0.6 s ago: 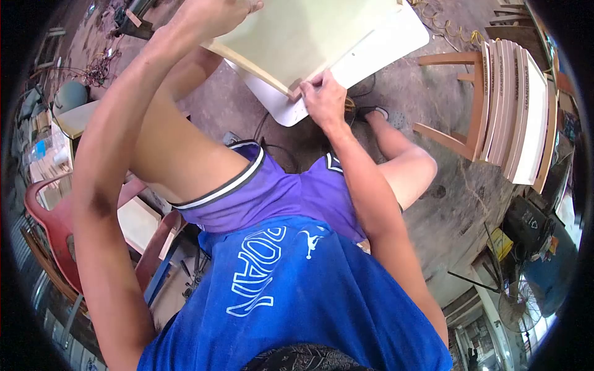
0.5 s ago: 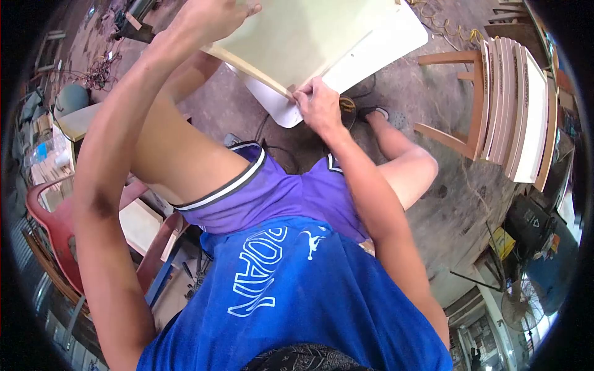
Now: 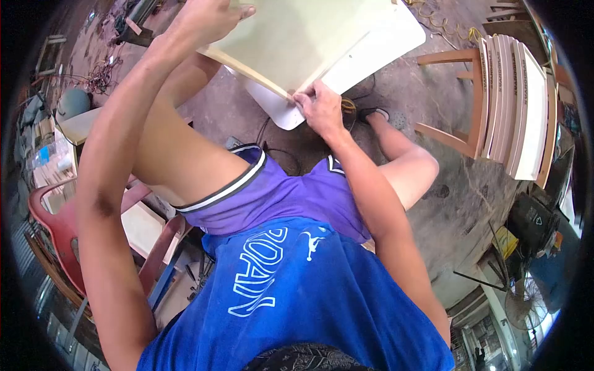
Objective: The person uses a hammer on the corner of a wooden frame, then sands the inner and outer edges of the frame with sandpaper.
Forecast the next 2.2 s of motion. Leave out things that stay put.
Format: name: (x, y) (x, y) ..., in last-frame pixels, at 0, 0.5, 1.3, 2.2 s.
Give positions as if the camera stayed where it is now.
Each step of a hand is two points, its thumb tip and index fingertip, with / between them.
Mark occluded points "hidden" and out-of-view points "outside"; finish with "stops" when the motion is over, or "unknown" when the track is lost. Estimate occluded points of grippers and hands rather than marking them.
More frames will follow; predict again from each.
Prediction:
left hand: (245, 10)/outside (244, 10)/outside (256, 12)/outside (263, 17)/outside

